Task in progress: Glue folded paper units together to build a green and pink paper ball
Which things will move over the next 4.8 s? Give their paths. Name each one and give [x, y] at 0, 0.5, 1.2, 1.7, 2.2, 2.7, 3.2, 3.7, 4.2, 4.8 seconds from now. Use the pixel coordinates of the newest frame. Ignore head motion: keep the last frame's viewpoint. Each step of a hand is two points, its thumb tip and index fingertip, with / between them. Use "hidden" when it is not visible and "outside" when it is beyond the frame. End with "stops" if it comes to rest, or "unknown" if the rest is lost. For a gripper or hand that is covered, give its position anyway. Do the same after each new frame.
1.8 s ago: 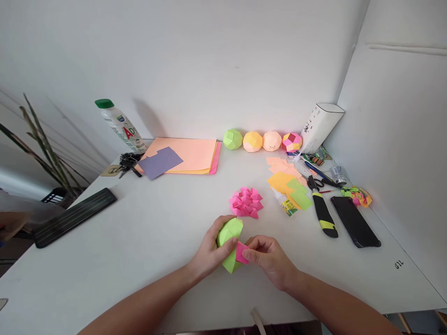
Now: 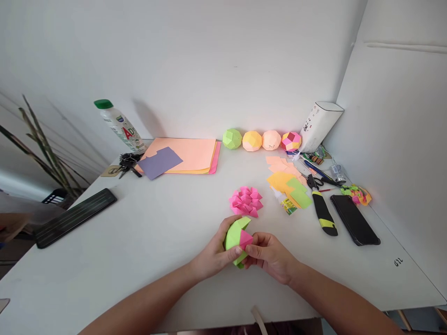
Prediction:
green faceted paper half-ball with pink edge piece: [237, 239] [237, 240] [237, 241] [237, 241] [237, 242] [237, 241] [236, 237] [242, 233] [241, 241] [240, 251]
left hand: [242, 246]/[242, 217] [242, 242]/[243, 218] [244, 244]/[244, 220] [240, 239]/[244, 221] [240, 241]/[243, 221] [235, 229]/[242, 219] [233, 227]/[239, 216] [224, 222]/[234, 211] [236, 229]/[238, 228] [236, 229]/[239, 223]
right hand: [246, 246]/[251, 251] [246, 246]/[251, 253] [244, 248]/[250, 254] [244, 252]/[248, 256] [244, 254]/[248, 256] [242, 280]/[238, 251] [243, 254]/[239, 249] [256, 237]/[253, 238] [259, 241]/[258, 239] [251, 251]/[254, 250]

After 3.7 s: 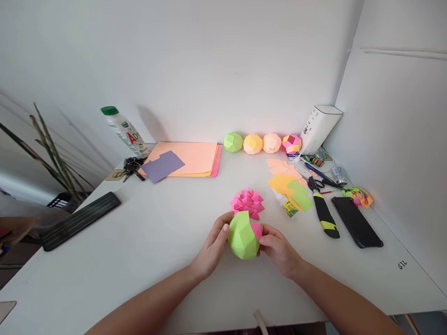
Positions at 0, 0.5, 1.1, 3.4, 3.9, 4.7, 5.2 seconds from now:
green faceted paper half-ball with pink edge piece: [244, 235] [243, 244] [241, 254] [248, 233] [251, 223] [220, 206] [222, 206]
left hand: [226, 224]/[235, 214] [238, 231]/[240, 230] [238, 231]/[240, 225] unknown
right hand: [258, 239]/[255, 240] [261, 243]/[260, 242] [252, 253]/[255, 253] [258, 227]/[263, 234] [254, 233]/[254, 237] [251, 231]/[249, 228] [246, 216]/[247, 214]

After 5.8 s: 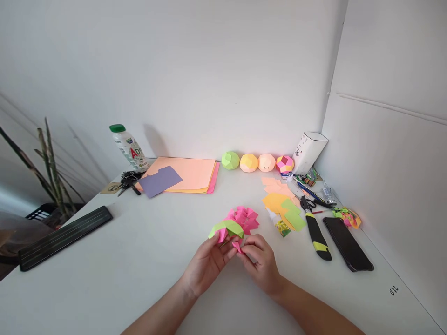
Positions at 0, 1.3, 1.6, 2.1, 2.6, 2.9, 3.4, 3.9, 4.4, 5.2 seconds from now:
small glue bottle with yellow-green label: [281, 225] [279, 221] [278, 221] [270, 241] [267, 248] [265, 248] [266, 249] [266, 250] [267, 250] [274, 242]
left hand: [222, 230]/[229, 233] [225, 235]/[231, 242] [225, 233]/[232, 240] [226, 233]/[234, 237] [227, 235]/[236, 236] [228, 236]/[237, 237] [228, 236]/[237, 237] [227, 236]/[237, 236] [227, 236]/[235, 237] [225, 234]/[232, 236]
right hand: [242, 250]/[239, 256] [278, 224]/[278, 215] [276, 226]/[278, 214] [270, 246]/[269, 232] [268, 254]/[265, 242] [265, 253]/[263, 243] [265, 253]/[264, 245] [265, 254]/[265, 247] [266, 254]/[266, 247] [273, 242]/[275, 234]

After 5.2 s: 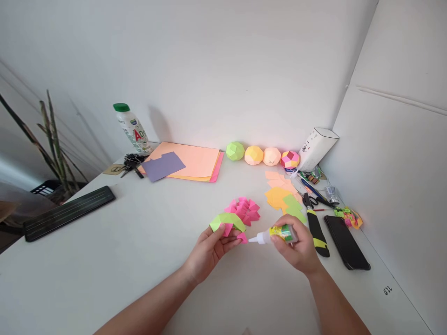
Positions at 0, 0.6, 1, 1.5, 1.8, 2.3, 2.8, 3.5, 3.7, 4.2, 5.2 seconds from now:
green faceted paper half-ball with pink edge piece: [228, 222] [233, 229] stops
pink folded paper unit: [242, 238] [243, 250] [243, 253] [242, 244] [243, 244] [241, 249] [244, 246] [246, 243] [246, 243] [245, 242] [244, 240]
small glue bottle with yellow-green label: [277, 235] [276, 215] [280, 216] stops
left hand: [226, 223]/[234, 226] [229, 227]/[238, 241] [232, 229]/[238, 245] [232, 228]/[239, 235] [230, 227]/[236, 236] [230, 228]/[237, 231] [233, 231]/[241, 235] [235, 233]/[244, 244] [235, 233]/[244, 245] [234, 233]/[241, 240] [235, 233]/[240, 242]
right hand: [275, 235]/[278, 228] [273, 218]/[282, 226] [255, 247]/[252, 233] [247, 251]/[244, 254] [248, 245]/[246, 250] [245, 247]/[243, 255] [247, 243]/[245, 251] [250, 239]/[248, 246] [250, 239]/[247, 246] [249, 237]/[248, 245] [247, 237]/[246, 243]

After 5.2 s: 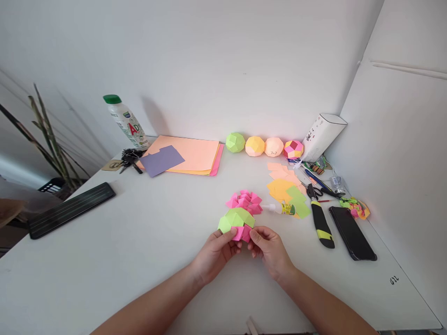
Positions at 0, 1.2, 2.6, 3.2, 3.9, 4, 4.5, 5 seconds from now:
green faceted paper half-ball with pink edge piece: [236, 221] [237, 228] [234, 230] [238, 232] [238, 232] [239, 230] [237, 226] [237, 225]
pink folded paper unit: [247, 234] [247, 245] [245, 248] [249, 251] [251, 249] [250, 246] [245, 239] [243, 239]
left hand: [238, 227]/[242, 236] [243, 235]/[243, 243] [241, 232]/[238, 238] [247, 239]/[238, 245] [246, 237]/[240, 245] [244, 234]/[238, 245] [238, 228]/[236, 237] [238, 229]/[238, 236]
right hand: [250, 230]/[249, 236] [253, 226]/[242, 210] [247, 232]/[237, 220] [247, 234]/[241, 226] [250, 230]/[243, 223] [257, 225]/[251, 219] [247, 248]/[249, 252] [244, 240]/[248, 249]

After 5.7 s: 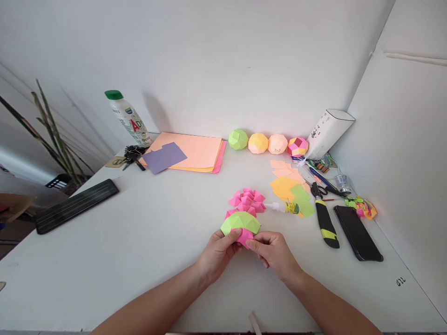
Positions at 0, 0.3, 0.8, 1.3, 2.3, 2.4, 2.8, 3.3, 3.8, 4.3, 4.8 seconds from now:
pink folded paper unit: [247, 238] [247, 238] [248, 239] [246, 241] [242, 240] [241, 240] [241, 241] [239, 243] [239, 243] stops
left hand: [243, 228]/[244, 233] [243, 227]/[244, 234] [244, 229]/[244, 235] [247, 234]/[248, 238] [242, 229]/[238, 237] [242, 229]/[237, 238] [243, 232]/[238, 241] [243, 232]/[238, 240] [244, 234]/[241, 235] [245, 234]/[244, 234] [245, 233]/[245, 236]
right hand: [247, 239]/[252, 251] [247, 238]/[251, 250] [248, 237]/[249, 245] [246, 241]/[249, 252] [257, 229]/[253, 238] [256, 230]/[253, 240] [256, 234]/[253, 245] [254, 235]/[253, 250] [252, 237]/[250, 253] [251, 237]/[247, 247] [252, 238]/[245, 243]

